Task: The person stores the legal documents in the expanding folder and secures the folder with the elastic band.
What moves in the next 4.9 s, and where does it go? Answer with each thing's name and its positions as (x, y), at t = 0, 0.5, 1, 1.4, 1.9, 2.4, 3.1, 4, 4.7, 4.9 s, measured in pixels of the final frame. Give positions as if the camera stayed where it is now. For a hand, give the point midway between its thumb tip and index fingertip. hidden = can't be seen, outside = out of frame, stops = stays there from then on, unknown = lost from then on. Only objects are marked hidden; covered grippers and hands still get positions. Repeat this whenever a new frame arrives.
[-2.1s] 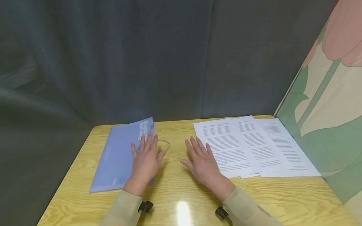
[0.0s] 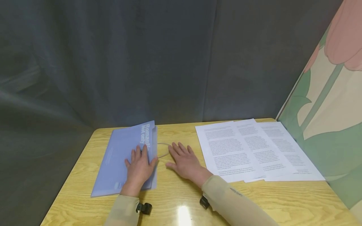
translucent blue expanding folder: (126, 159) (126, 159) (126, 159) (127, 158) (127, 159) (128, 159) (140, 161) (151, 159) (157, 160) (159, 160)
left hand: (154, 152) (154, 153) (152, 152) (153, 151) (152, 150) (154, 151) (148, 152) (152, 145) (156, 146) (158, 146)

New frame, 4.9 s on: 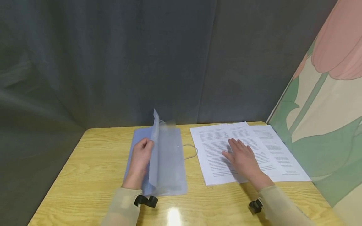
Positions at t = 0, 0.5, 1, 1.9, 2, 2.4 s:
right hand: (230, 147) (239, 147) (243, 149) (239, 148) (240, 146) (240, 141)

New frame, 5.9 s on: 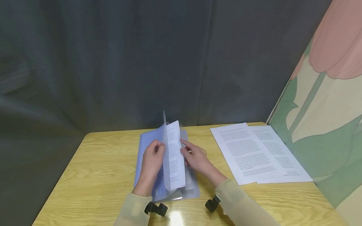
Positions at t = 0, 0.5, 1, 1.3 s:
left hand: (167, 148) (165, 147) (162, 146) (160, 146)
right hand: (185, 144) (185, 144) (194, 139) (207, 139)

